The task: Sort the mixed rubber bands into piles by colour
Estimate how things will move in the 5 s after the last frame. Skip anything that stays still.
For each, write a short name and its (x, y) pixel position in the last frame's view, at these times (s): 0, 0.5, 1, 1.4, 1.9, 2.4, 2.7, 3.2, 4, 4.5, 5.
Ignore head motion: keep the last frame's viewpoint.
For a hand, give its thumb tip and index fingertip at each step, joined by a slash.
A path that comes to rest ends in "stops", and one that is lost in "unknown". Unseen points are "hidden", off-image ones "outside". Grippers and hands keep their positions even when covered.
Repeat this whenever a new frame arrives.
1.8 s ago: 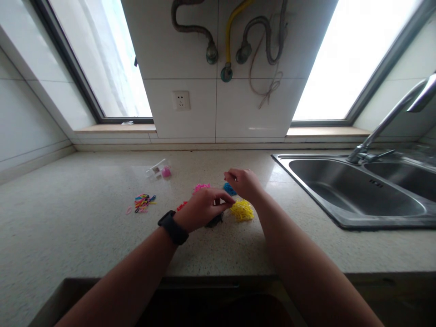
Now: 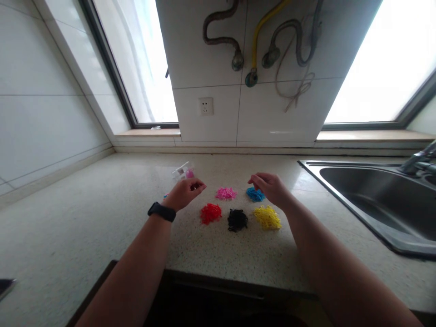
pink rubber band: hidden hidden hidden hidden (181, 176) (224, 184) (230, 188) (229, 190) (228, 189) (230, 190) hidden
left hand: (205, 186)/(205, 189) (174, 173)/(176, 174) (169, 194)/(170, 193) (168, 194)/(168, 195) (178, 177)/(180, 176) (217, 185)/(220, 185) (225, 188)/(227, 190) (226, 190)/(227, 192) (224, 188)/(225, 190) (215, 185)/(217, 185) (226, 208)/(231, 209)
right hand: (252, 176)/(249, 185) (263, 167)/(259, 176) (261, 168)/(258, 177) (258, 170)/(256, 179) (255, 172)/(253, 182) (242, 182)/(240, 186) (233, 192)/(232, 191) (233, 191)/(234, 194) (232, 190)/(233, 192) (231, 191)/(231, 191) (241, 187)/(241, 188)

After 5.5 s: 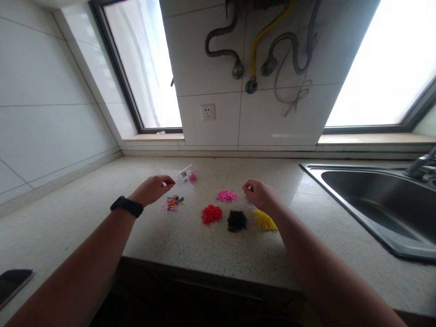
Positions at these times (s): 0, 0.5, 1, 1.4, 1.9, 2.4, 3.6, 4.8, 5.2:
blue rubber band: hidden hidden (170, 194) (178, 190) (170, 195) (171, 194) (223, 201) hidden hidden
left hand: (175, 187)/(176, 187) (168, 197)/(169, 198) (167, 192)/(168, 194) (175, 187)/(176, 189) (168, 191)/(166, 195) (172, 192)/(168, 199) (212, 201)/(213, 211) (215, 221)/(214, 233) (214, 223)/(214, 234)
right hand: (244, 188)/(245, 190) (246, 187)/(246, 190) (246, 187)/(247, 190) (245, 188)/(245, 191) (244, 189)/(243, 192) (244, 190)/(244, 192) (227, 203)/(228, 205) (259, 190)/(257, 191) (259, 188)/(258, 190)

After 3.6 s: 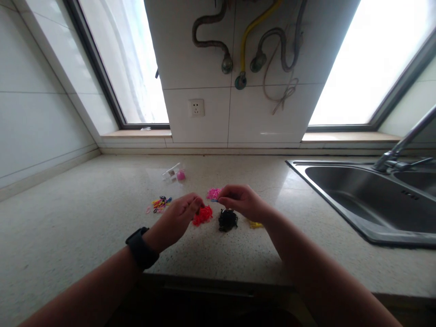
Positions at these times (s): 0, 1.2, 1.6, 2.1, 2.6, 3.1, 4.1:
left hand: (202, 201)/(203, 211) (205, 222)/(204, 234) (205, 223)/(204, 235) (187, 203)/(186, 208) (169, 200)/(166, 202) (168, 197)/(166, 201) (174, 192)/(174, 197)
right hand: (218, 202)/(219, 204) (249, 187)/(247, 188) stops

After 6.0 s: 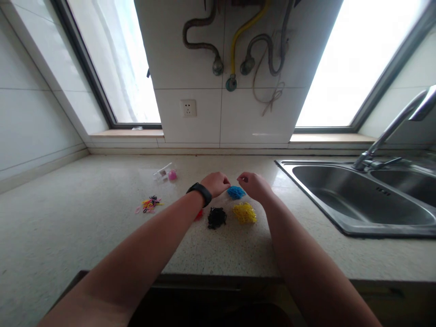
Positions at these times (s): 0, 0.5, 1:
left hand: (230, 186)/(229, 187) (224, 184)/(224, 184) (151, 174)/(155, 177)

